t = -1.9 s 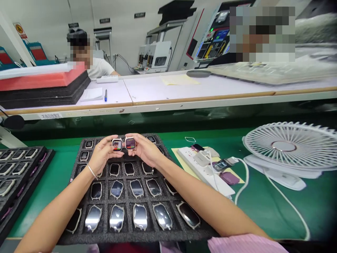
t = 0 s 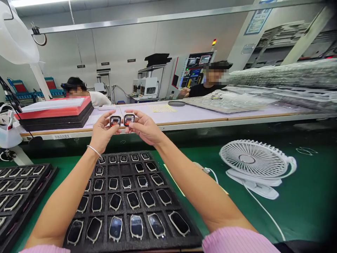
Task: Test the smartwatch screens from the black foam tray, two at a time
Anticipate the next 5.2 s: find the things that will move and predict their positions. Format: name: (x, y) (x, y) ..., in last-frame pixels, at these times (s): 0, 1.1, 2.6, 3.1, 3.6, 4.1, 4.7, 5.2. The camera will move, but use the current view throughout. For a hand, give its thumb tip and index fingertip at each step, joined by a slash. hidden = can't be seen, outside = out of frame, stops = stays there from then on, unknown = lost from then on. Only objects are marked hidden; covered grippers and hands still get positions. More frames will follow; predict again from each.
silver smartwatch: (115, 122) (117, 162) (108, 157) (115, 165) (116, 166) hidden hidden hidden
silver smartwatch: (129, 120) (127, 160) hidden (127, 166) (127, 165) (126, 169) hidden hidden
silver smartwatch: (140, 167) (140, 167) (140, 167) (140, 167) (140, 167) (140, 167) (138, 162) (112, 159)
silver smartwatch: (151, 167) (151, 167) (151, 167) (151, 167) (151, 167) (151, 167) (149, 164) (126, 157)
left hand: (122, 126)/(115, 111) (120, 163)/(117, 155) (103, 157)/(105, 150) (119, 165)/(117, 160) (117, 171)/(118, 160) (124, 170)/(123, 162) (138, 167)/(137, 163) (119, 161)/(115, 158)
right hand: (129, 125)/(126, 112) (126, 163)/(123, 156) unknown

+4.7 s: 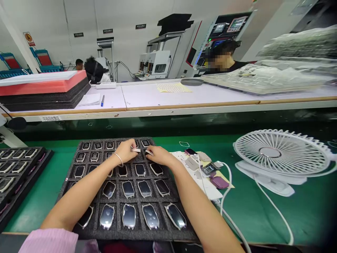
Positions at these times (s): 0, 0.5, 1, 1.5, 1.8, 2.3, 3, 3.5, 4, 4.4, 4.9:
silver smartwatch: (136, 150) (106, 146) (106, 153) stops
silver smartwatch: (149, 152) (122, 145) (112, 152) stops
left hand: (136, 154)/(135, 150) (115, 148)/(111, 144) (113, 155)/(110, 149) stops
right hand: (148, 155)/(148, 154) (124, 143)/(122, 139) (118, 154)/(114, 147) (119, 153)/(115, 146) (119, 154)/(116, 146) (119, 156)/(115, 147) stops

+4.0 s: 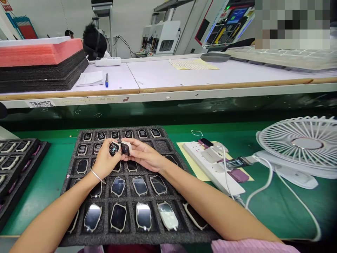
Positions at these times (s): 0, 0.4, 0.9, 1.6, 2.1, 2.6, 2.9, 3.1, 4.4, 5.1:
silver smartwatch: (114, 149) (113, 148) (113, 148) (114, 145) (117, 145) (118, 147) (118, 147) (118, 147) (121, 149) (120, 149)
silver smartwatch: (125, 149) (125, 149) (125, 149) (129, 146) (131, 144) (131, 146) stops
left hand: (120, 151)/(117, 143) (119, 151)/(117, 143) (120, 150)/(117, 143) (120, 147)/(117, 141) (117, 144)/(116, 137) (120, 149)/(118, 140) stops
right hand: (130, 152)/(122, 141) (130, 152)/(122, 141) (130, 152)/(122, 140) (130, 144)/(124, 138) (131, 144)/(127, 136) (130, 150)/(127, 139) stops

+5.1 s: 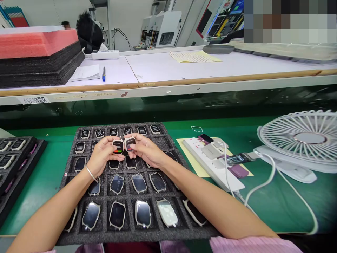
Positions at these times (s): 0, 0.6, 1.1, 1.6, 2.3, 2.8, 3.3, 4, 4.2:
silver smartwatch: (118, 146) (117, 142) (114, 140) (110, 136) (116, 142) stops
silver smartwatch: (130, 144) (131, 141) (127, 158) (163, 191) (133, 138) stops
right hand: (129, 146)/(126, 138) (129, 148)/(126, 136) (128, 173)/(120, 146) (163, 215)/(142, 166) (136, 131)/(131, 130) (133, 133)/(128, 133) stops

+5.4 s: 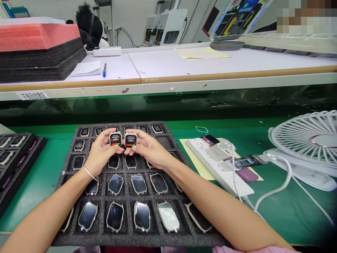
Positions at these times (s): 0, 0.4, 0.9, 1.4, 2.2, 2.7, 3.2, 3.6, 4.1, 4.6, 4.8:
silver smartwatch: (115, 138) (118, 142) (118, 142) (117, 137) hidden (126, 59) (115, 138) (116, 139) (117, 142) (111, 139) (111, 138)
silver smartwatch: (131, 140) (133, 141) (132, 142) (133, 138) hidden hidden (135, 140) (133, 142) (132, 143) (134, 138) (138, 134)
left hand: (121, 146)/(115, 130) (120, 144)/(118, 133) (118, 146)/(118, 133) (116, 139)/(117, 128) unknown
right hand: (130, 148)/(126, 132) (128, 145)/(127, 137) (132, 150)/(127, 136) (135, 127)/(128, 129) unknown

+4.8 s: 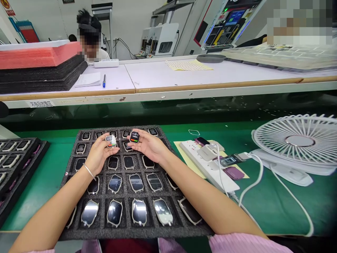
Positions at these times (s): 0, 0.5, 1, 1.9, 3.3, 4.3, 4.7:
silver smartwatch: (111, 141) (116, 143) (128, 138) (145, 144) stops
silver smartwatch: (135, 137) (134, 138) (145, 133) (165, 144) (158, 145) stops
silver smartwatch: (80, 164) (80, 164) (80, 164) (80, 164) (112, 144) (110, 148) (110, 149)
silver smartwatch: (95, 163) (95, 163) (95, 163) (95, 163) (124, 144) (125, 149) (124, 150)
left hand: (111, 142)/(109, 134) (113, 141)/(115, 134) (137, 146)/(130, 129) (99, 147)/(96, 141) (118, 149)/(117, 142) (116, 152)/(114, 142) (115, 152)/(114, 143)
right hand: (136, 132)/(133, 130) (131, 139)/(130, 132) (144, 140)/(140, 125) (154, 149)/(147, 137) (125, 147)/(121, 140) (127, 152)/(120, 143) (127, 153)/(120, 144)

